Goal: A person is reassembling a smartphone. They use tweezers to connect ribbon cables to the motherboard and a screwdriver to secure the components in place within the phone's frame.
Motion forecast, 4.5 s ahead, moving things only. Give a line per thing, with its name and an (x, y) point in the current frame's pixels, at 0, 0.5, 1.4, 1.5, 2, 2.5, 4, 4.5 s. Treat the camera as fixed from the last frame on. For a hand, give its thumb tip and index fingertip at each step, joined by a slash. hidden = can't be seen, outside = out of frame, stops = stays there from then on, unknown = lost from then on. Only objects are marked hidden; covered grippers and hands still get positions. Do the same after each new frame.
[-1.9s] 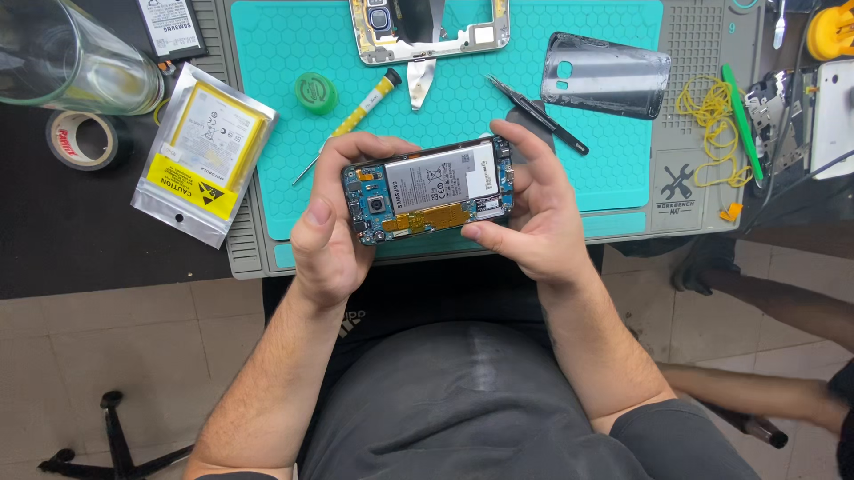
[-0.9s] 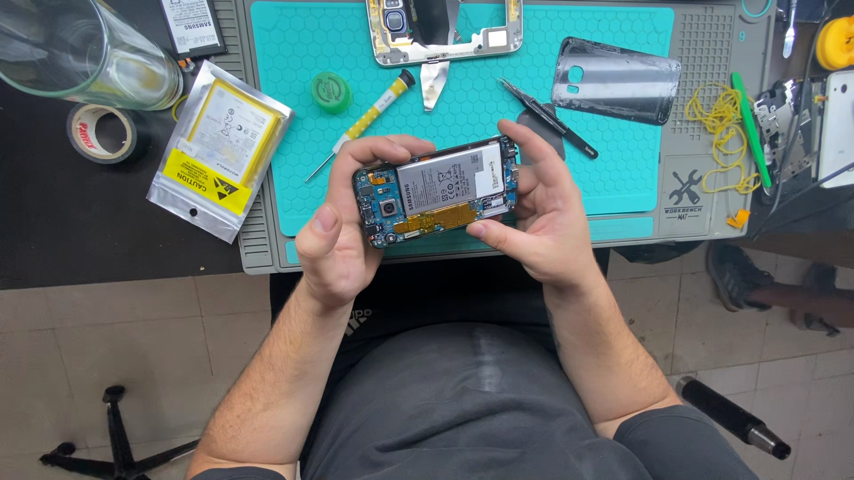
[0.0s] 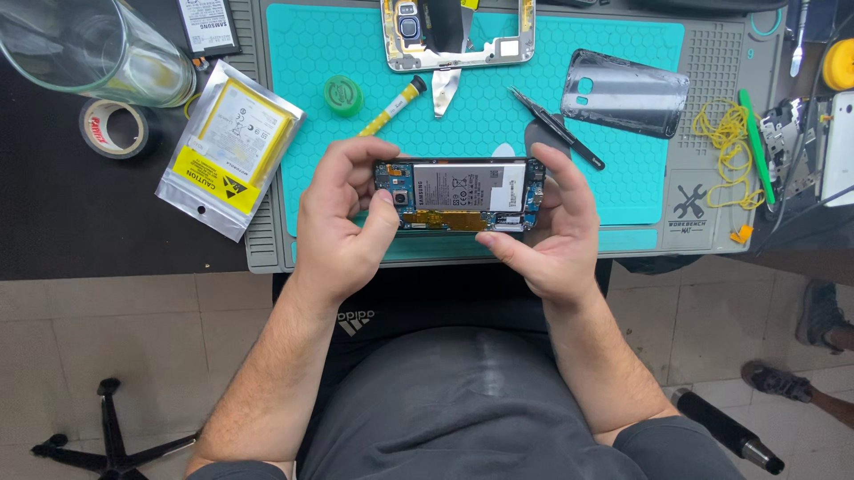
left hand: (386, 197)/(392, 149) (373, 196)/(386, 152) (354, 187)/(378, 156) (359, 186)/(377, 156) (373, 195)/(380, 159) (373, 195)/(380, 159) (380, 189)/(374, 157) (380, 193)/(363, 164)

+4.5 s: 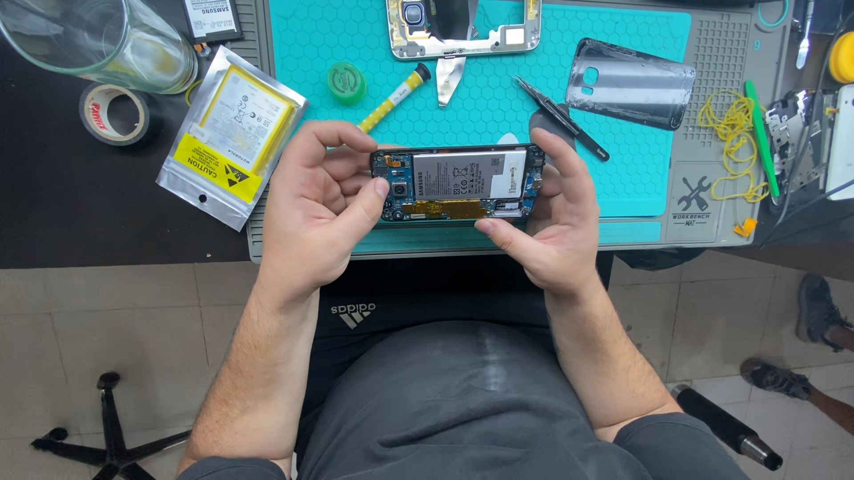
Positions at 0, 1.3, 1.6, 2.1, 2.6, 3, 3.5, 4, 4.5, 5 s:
opened smartphone with exposed battery: (456, 184) (459, 187) (458, 190) (463, 191) (465, 171) (465, 167) (466, 163) (464, 162) (464, 163) (473, 161)
left hand: (384, 182)/(368, 152) (426, 256)/(400, 154) (434, 265)/(402, 157) (425, 254)/(405, 161) (412, 204)/(394, 127) (410, 194)/(393, 118) (413, 189)/(398, 122) (413, 191)/(401, 122) (413, 190)/(400, 123) (415, 191)/(391, 129)
right hand: (482, 223)/(535, 134) (478, 217)/(517, 121) (482, 220)/(510, 123) (478, 221)/(520, 124) (502, 214)/(539, 129) (500, 214)/(540, 126) (487, 211)/(544, 115) (489, 206)/(548, 107) (489, 206)/(546, 110) (489, 208)/(555, 120)

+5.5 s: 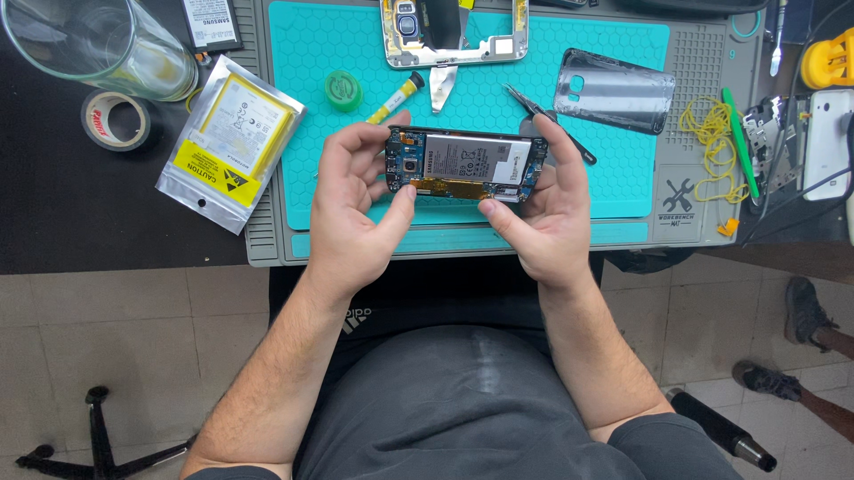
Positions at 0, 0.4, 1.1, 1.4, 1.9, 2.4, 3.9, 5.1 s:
opened smartphone with exposed battery: (466, 164) (465, 165) (465, 166) (466, 167) (468, 167) (471, 165) (468, 162) (481, 177)
left hand: (411, 192)/(386, 136) (413, 194)/(386, 143) (415, 194)/(388, 148) (416, 194)/(389, 148) (418, 194)/(389, 147) (429, 207)/(396, 148) (419, 207)/(395, 121) (432, 201)/(416, 158)
right hand: (481, 204)/(544, 115) (478, 200)/(547, 108) (481, 198)/(551, 102) (482, 198)/(551, 102) (483, 197)/(552, 101) (485, 197)/(556, 99) (487, 210)/(549, 109) (516, 197)/(529, 155)

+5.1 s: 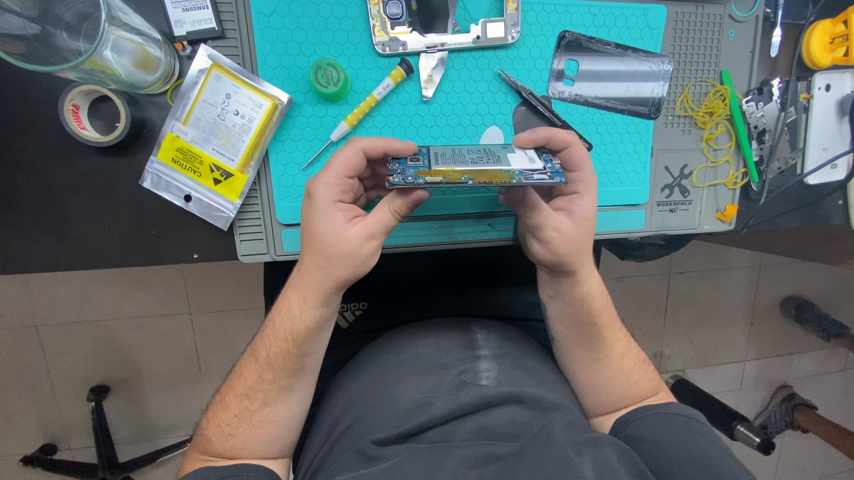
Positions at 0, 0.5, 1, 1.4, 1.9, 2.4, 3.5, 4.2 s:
opened smartphone with exposed battery: (474, 167) (470, 159) (463, 166) (465, 170) (473, 165) (474, 162) (449, 169) (451, 172)
left hand: (424, 191)/(407, 148) (398, 171)/(402, 192) (387, 169)/(402, 184) (393, 175)/(406, 184) (408, 188)/(407, 186) (407, 170)/(400, 137) (437, 215)/(405, 120) (434, 210)/(412, 131)
right hand: (510, 186)/(523, 143) (534, 172)/(525, 156) (541, 169)/(515, 166) (536, 170)/(517, 172) (548, 163)/(524, 156) (581, 182)/(525, 140) (493, 198)/(525, 109) (485, 198)/(523, 119)

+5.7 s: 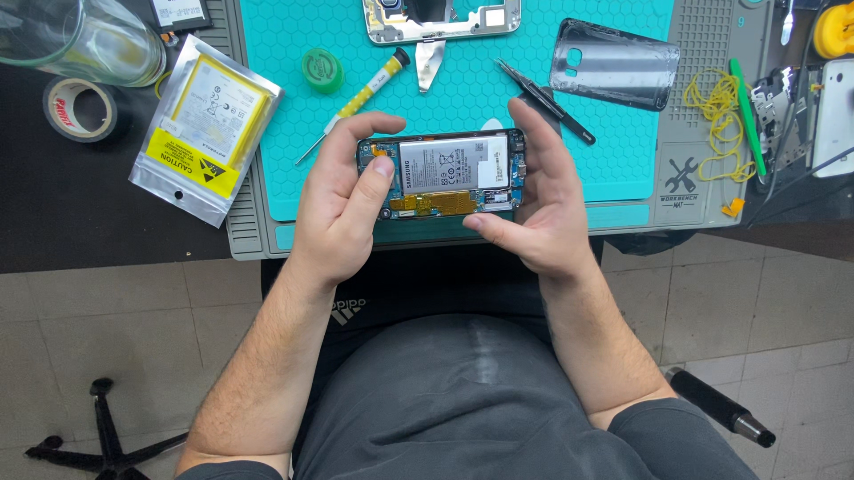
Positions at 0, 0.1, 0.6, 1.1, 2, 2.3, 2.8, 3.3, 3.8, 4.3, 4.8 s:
left hand: (383, 165)/(400, 125) (382, 163)/(399, 123) (385, 168)/(403, 132) (408, 188)/(411, 134) (412, 208)/(408, 136) (410, 208)/(408, 136) (412, 203)/(410, 137) (382, 184)/(408, 135) (375, 182)/(400, 118) stops

